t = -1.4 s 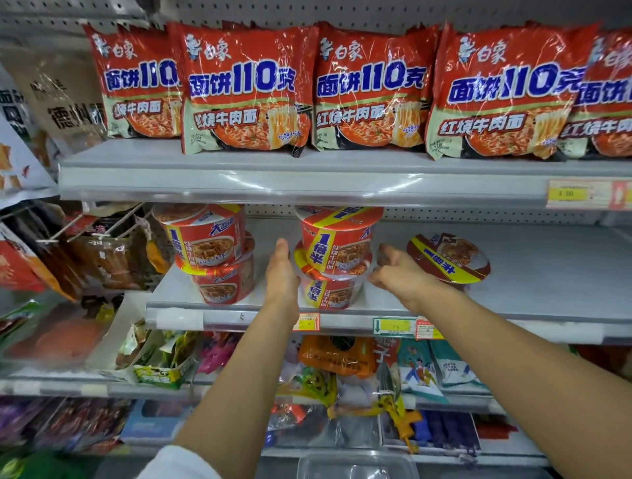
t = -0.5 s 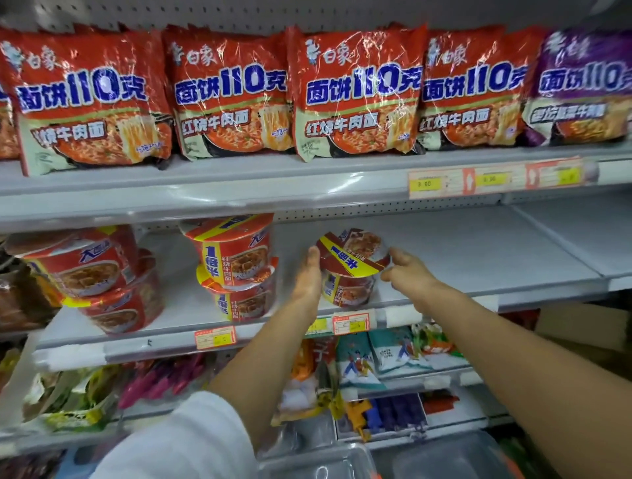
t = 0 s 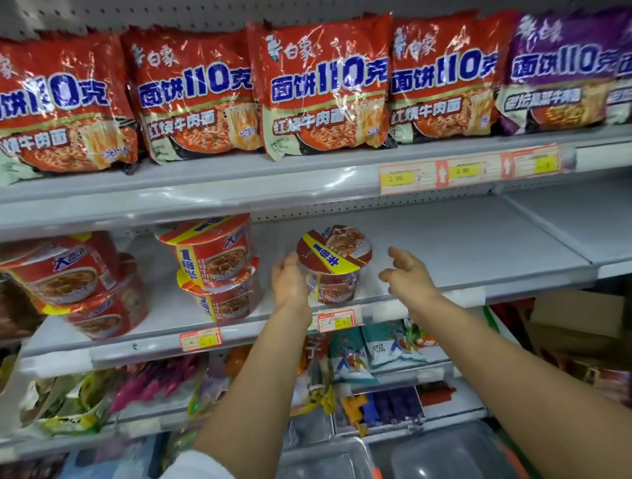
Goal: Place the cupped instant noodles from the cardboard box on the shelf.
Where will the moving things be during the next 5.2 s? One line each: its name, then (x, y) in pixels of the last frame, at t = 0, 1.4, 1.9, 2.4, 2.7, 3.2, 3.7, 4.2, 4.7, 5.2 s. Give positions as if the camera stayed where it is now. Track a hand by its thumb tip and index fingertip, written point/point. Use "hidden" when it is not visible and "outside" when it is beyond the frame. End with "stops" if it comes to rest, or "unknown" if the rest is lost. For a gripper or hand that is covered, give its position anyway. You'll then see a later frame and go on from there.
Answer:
dark red noodle cup: hidden (631, 455) (631, 455) (631, 449) (627, 442) outside outside outside outside outside
left hand: (294, 255)/(291, 257) outside outside (597, 396)/(590, 416) (599, 396)/(600, 418) (628, 366)/(624, 383) outside outside outside outside
right hand: (382, 274)/(389, 247) outside outside outside outside outside outside outside outside outside

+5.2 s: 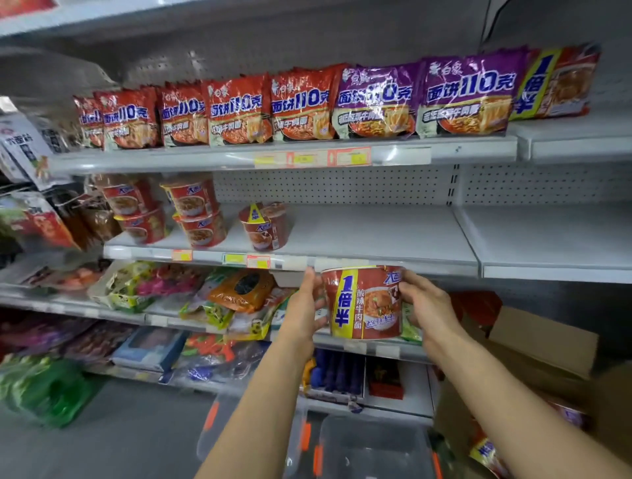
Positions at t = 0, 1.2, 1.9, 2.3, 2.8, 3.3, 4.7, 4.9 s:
dark red noodle cup: (362, 302) (262, 208) (251, 197) (253, 199) stops
left hand: (313, 270)/(336, 279) (233, 205)/(239, 190) (230, 187)/(236, 177) (231, 186)/(236, 178) (230, 184)/(235, 177) (219, 203)/(222, 201) (462, 322)/(465, 327) (494, 332)/(500, 336)
right hand: (401, 285)/(397, 270) (286, 203)/(293, 189) (265, 196)/(276, 179) (265, 206)/(278, 182) (265, 209)/(277, 182) (277, 218)/(288, 201) (573, 396)/(576, 382) (604, 399)/(611, 389)

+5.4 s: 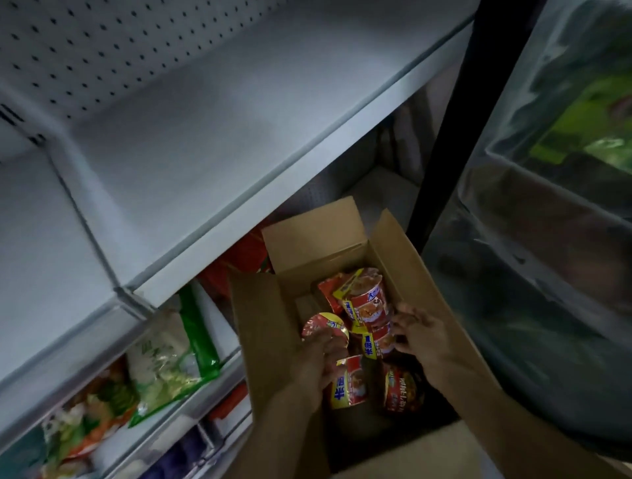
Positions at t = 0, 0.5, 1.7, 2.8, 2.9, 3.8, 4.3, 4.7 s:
dark red noodle cup: (363, 296) (363, 294) (346, 355) outside outside hidden outside outside
left hand: (330, 333)/(338, 332) (343, 286)/(344, 293) (308, 364)/(309, 347) unknown
right hand: (398, 314)/(391, 316) (379, 280)/(382, 286) (376, 327)/(368, 330) unknown

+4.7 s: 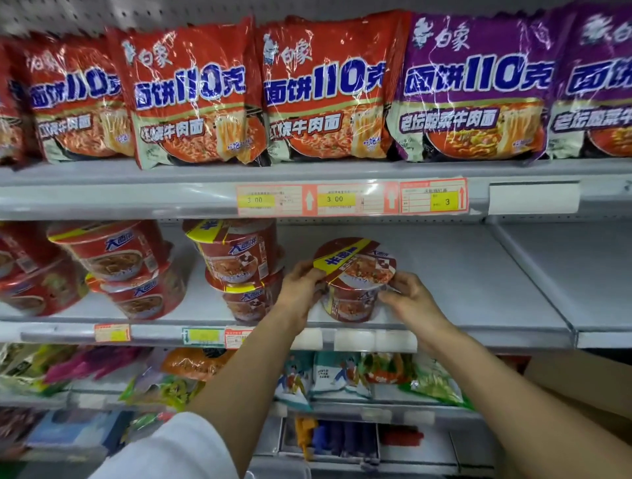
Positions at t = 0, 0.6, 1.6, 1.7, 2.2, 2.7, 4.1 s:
left hand: (322, 274)/(323, 265) (323, 276)/(323, 267) (337, 318)/(348, 317) (368, 327)/(378, 327) (542, 386)/(550, 392) (588, 460)/(607, 468) outside
right hand: (379, 293)/(386, 274) (379, 294)/(381, 271) (451, 332)/(443, 318) (471, 340)/(462, 326) outside outside outside

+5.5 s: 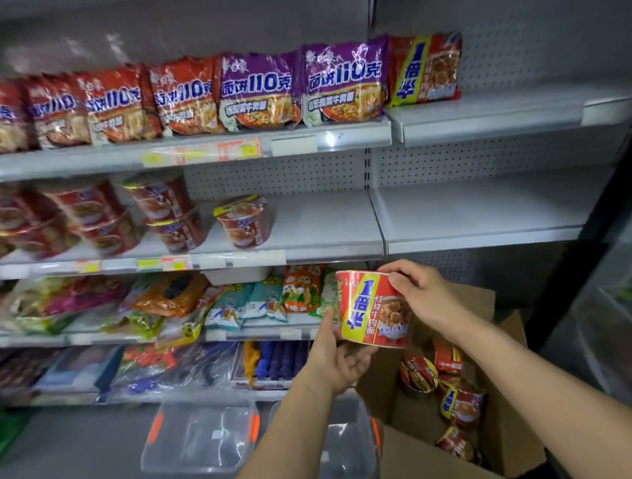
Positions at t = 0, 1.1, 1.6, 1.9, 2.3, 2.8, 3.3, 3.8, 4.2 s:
bright red noodle cup: (374, 309) (286, 254) (300, 225) (311, 211) (320, 204) (319, 209) (316, 211) stops
left hand: (338, 307)/(362, 327) (252, 250)/(287, 272) (269, 215)/(292, 235) (284, 202)/(288, 201) (292, 194)/(302, 206) (297, 203)/(302, 207) (293, 201)/(298, 208) (281, 209)/(288, 219) (300, 242)/(311, 242)
right hand: (391, 271)/(378, 270) (297, 214)/(292, 211) (311, 205)/(315, 205) (317, 198)/(330, 192) (322, 209)/(342, 187) (320, 217)/(338, 197) (319, 219)/(337, 201) (332, 223)/(346, 207) (373, 237)/(369, 233)

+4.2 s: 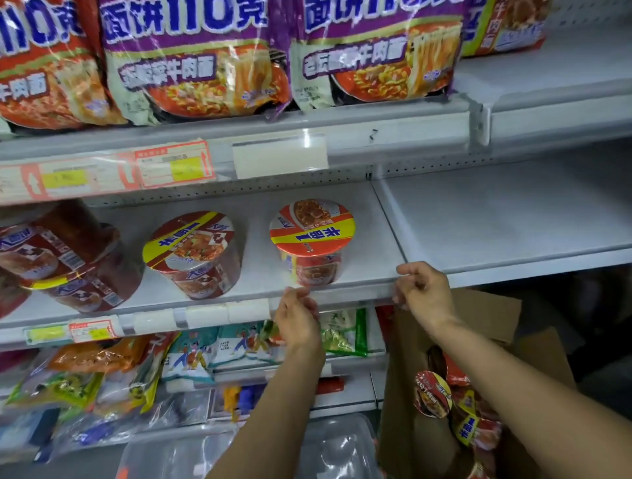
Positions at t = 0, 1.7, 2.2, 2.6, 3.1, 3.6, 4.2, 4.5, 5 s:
dark red noodle cup: (478, 427) (478, 418) (484, 423) (492, 427) (502, 422) (512, 438) (446, 444) (368, 413) (159, 316)
left hand: (292, 293)/(310, 294) (484, 408)/(479, 421) (484, 409)/(487, 428) (485, 398)/(489, 436) (496, 389)/(485, 421) (471, 388)/(476, 430) (370, 390)/(403, 426) (273, 359)/(329, 395) (71, 262)/(172, 293)
right hand: (404, 281)/(397, 273) (496, 418)/(486, 428) (505, 426)/(495, 429) (526, 407)/(504, 415) (534, 390)/(514, 396) (544, 386)/(515, 381) (473, 365)/(452, 361) (399, 339)/(385, 319) (215, 260)/(230, 243)

